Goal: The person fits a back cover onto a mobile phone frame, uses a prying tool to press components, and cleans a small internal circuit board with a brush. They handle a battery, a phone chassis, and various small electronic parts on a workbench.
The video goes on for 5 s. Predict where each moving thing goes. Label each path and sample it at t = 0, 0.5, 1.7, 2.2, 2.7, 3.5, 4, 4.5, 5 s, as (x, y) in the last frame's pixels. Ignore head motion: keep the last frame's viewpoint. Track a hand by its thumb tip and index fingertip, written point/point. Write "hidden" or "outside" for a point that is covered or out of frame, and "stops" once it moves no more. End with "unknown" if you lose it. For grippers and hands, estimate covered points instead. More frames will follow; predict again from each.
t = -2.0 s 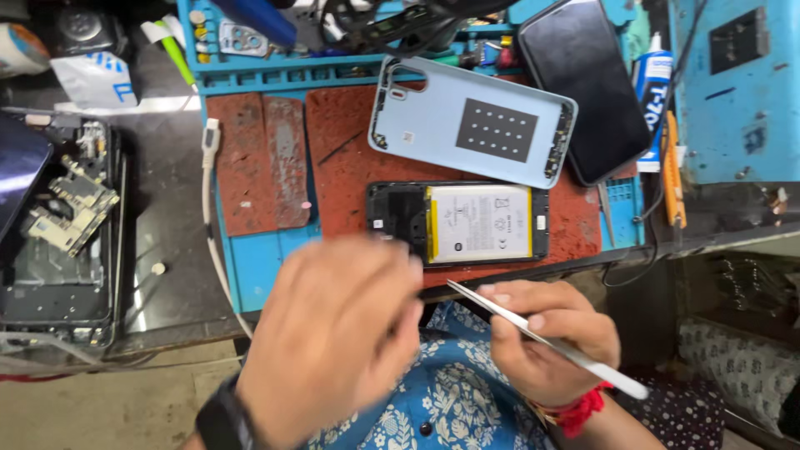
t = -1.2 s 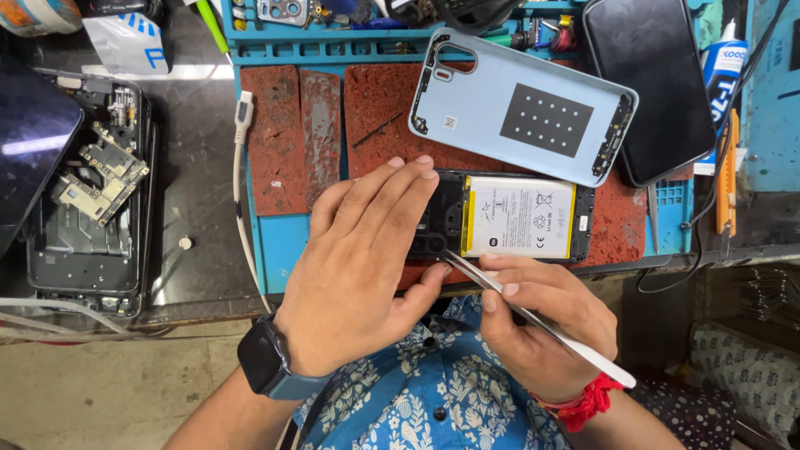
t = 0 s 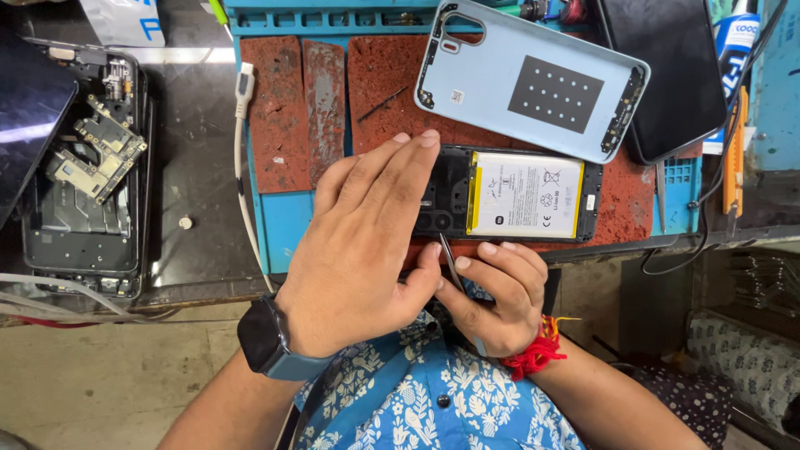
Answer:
metal tweezers: (460, 290) (469, 299) (583, 278) (503, 228) (494, 229) (472, 204) (515, 201) (560, 206) (511, 192)
phone body with battery: (502, 194) (501, 194) (477, 169) stops
black plastic motherboard cover: (446, 191) (446, 191) (422, 160) (388, 151) (379, 151) (391, 169) (409, 174) (387, 163) (398, 170)
left hand: (430, 248)/(425, 135) (435, 240)/(423, 140) (397, 195)/(408, 147) (355, 193)/(374, 146) (342, 186)/(371, 142) (367, 191)/(383, 146) (370, 192)/(383, 139) (344, 183)/(358, 133) (355, 192)/(368, 137)
right hand: (439, 282)/(434, 285) (448, 285)/(440, 291) (531, 240)/(541, 232) (468, 218)/(473, 218) (458, 220)/(465, 218) (412, 184)/(437, 199) (444, 177)/(477, 196) (510, 194)/(543, 203) (462, 176)/(491, 175)

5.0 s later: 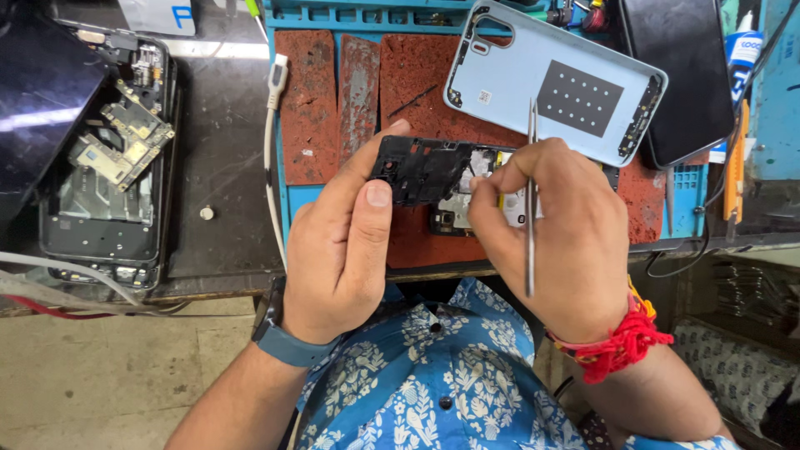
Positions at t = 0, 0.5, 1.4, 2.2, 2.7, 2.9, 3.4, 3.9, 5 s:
metal tweezers: (531, 198) (523, 232) (540, 235) (521, 230) (523, 227) (523, 225) (554, 227) (611, 206) (595, 194)
black plastic motherboard cover: (421, 171) (418, 177) (417, 175) (425, 174) (426, 175) (428, 176) (430, 175) (447, 171) (471, 188)
left hand: (376, 192)/(390, 138) (369, 192)/(387, 147) (371, 190)/(390, 134) (379, 189)/(395, 140) (381, 188)/(396, 143) (382, 191)/(398, 142) (385, 191)/(403, 145) (411, 199)/(425, 148) (464, 247)/(458, 153)
right hand: (482, 180)/(513, 180) (487, 219)/(505, 230) (496, 219)/(529, 242) (473, 213)/(509, 227) (474, 216)/(512, 229) (472, 216)/(512, 227) (494, 206)/(532, 226) (524, 206)/(599, 186) (518, 203)/(579, 174)

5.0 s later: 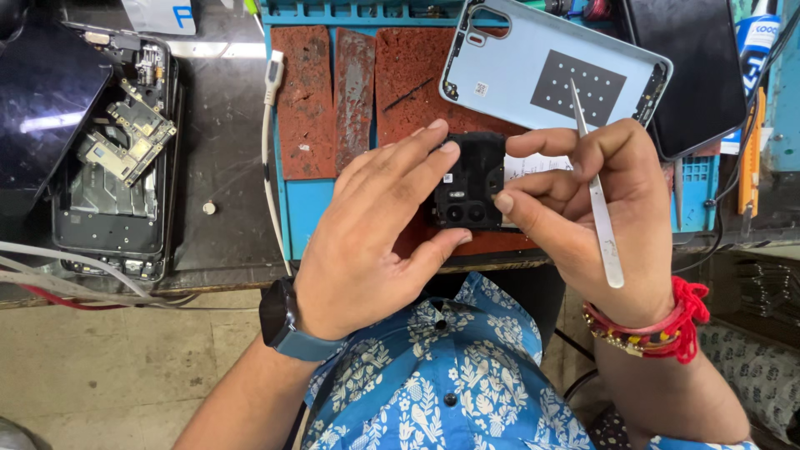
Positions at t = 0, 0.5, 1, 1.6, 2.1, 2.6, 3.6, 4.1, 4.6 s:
metal tweezers: (596, 185) (602, 205) (596, 224) (584, 224) (547, 232) (537, 235) (547, 218) (543, 207) (523, 199)
phone body with battery: (522, 172) (520, 186) (520, 187) (515, 186) (515, 188) (510, 187) (506, 191) (503, 189) (500, 195)
left hand: (465, 240)/(455, 146) (453, 234)/(465, 165) (453, 233)/(466, 179) (452, 236)/(469, 185) (451, 236)/(467, 183) (448, 237)/(465, 185) (442, 225)/(467, 186) (443, 217)/(466, 181) (439, 217)/(460, 182)
right hand: (519, 196)/(579, 165) (538, 194)/(588, 200) (535, 206)/(581, 231) (526, 202)/(571, 230) (490, 229)/(532, 235) (486, 235)/(522, 234) (485, 218)/(536, 223) (476, 224)/(526, 205) (472, 221)/(503, 186)

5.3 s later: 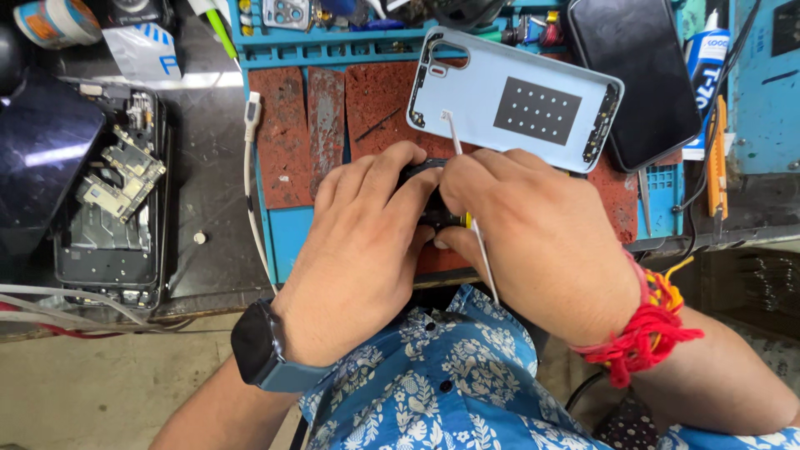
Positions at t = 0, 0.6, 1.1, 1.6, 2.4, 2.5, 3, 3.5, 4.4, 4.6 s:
metal tweezers: (472, 210) (515, 228) (528, 241) (622, 114) (603, 242) (600, 254) (595, 259) (581, 216) (578, 219) (571, 219)
phone body with battery: (460, 215) (478, 196) (479, 204) (495, 205) (488, 245) (488, 245) hidden hidden hidden hidden
light blue phone back cover: (515, 99) (515, 99) (515, 99) (517, 96) (495, 200) (497, 208) (492, 203) (493, 207) stops
left hand: (411, 237)/(434, 172) (380, 236)/(406, 215) (398, 244)/(412, 223) (410, 243)/(424, 209) (368, 236)/(346, 161) (391, 257)/(385, 172) (413, 254)/(427, 221) (427, 262)/(418, 164) (430, 252)/(428, 181) (427, 249)/(420, 171)
right hand: (446, 243)/(462, 206) (464, 234)/(501, 226) (471, 245)/(509, 242) (565, 151)/(608, 113) (569, 237)/(590, 256) (566, 259)/(587, 268) (525, 258)/(571, 257) (512, 260)/(563, 207) (515, 269)/(557, 213) (506, 251)/(552, 205)

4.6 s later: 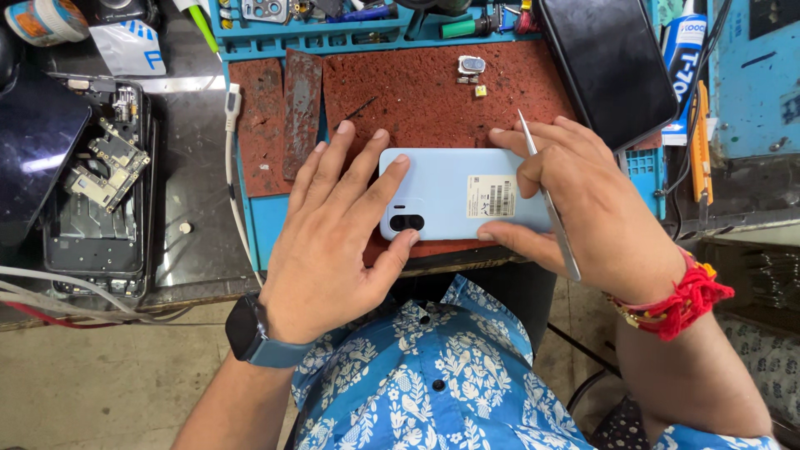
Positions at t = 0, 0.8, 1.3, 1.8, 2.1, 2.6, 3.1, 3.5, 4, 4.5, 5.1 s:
metal tweezers: (550, 200) (587, 251) (652, 253) (651, 250) (765, 348) (734, 349) (721, 354) (655, 306) (596, 258) (661, 235) (666, 233)
phone body with battery: hidden (481, 213) (501, 234) (489, 222) (543, 228) (521, 273) (509, 268) (496, 267) (493, 211) (524, 198) (528, 198)
light blue phone back cover: (469, 194) (477, 229) (498, 243) (490, 233) (545, 262) (544, 371) (543, 374) (513, 356) (495, 238) (527, 217) (541, 213)
left hand: (411, 234)/(401, 158) (407, 247)/(402, 214) (409, 262)/(407, 233) (391, 247)/(390, 219) (413, 241)/(401, 232) (456, 320)/(516, 301) (518, 404)/(514, 341) (481, 394)/(478, 332) (481, 282)/(470, 214) (492, 246)/(486, 208) (510, 230)/(505, 204)
right hand: (490, 235)/(530, 187) (501, 243)/(574, 253) (566, 249)/(644, 270) (575, 243)/(635, 251) (629, 272)/(689, 293) (573, 333)/(698, 327) (579, 355)/(681, 345) (526, 290)/(560, 271) (505, 239)/(576, 262) (556, 222)/(640, 236) (579, 232)/(650, 235)

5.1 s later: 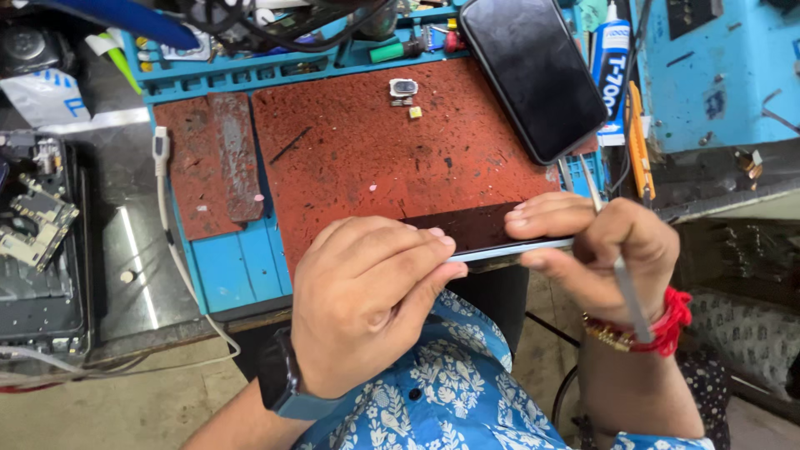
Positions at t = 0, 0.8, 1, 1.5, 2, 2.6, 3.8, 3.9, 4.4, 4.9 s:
metal tweezers: (615, 250) (658, 255) (765, 355) (688, 340) (690, 287) (647, 271) hidden hidden outside hidden
phone body with battery: (475, 229) (487, 241) (528, 279) (490, 294) (503, 264) (497, 252) (461, 273) stops
light blue phone back cover: (481, 254) (492, 264) (533, 337) (515, 383) (517, 305) (502, 208) (470, 256) stops
left hand: (457, 269)/(447, 246) (450, 286)/(443, 260) (468, 307)/(484, 275) (454, 348)/(503, 348) (442, 298)/(465, 275) (447, 293)/(487, 243) (424, 268)/(461, 260) (420, 264)/(460, 260) stops
right hand: (533, 254)/(600, 253) (579, 243)/(650, 245) (612, 327)/(714, 327) (566, 371)/(654, 349) (636, 263)/(681, 277) (575, 250)/(636, 255) outside outside outside outside

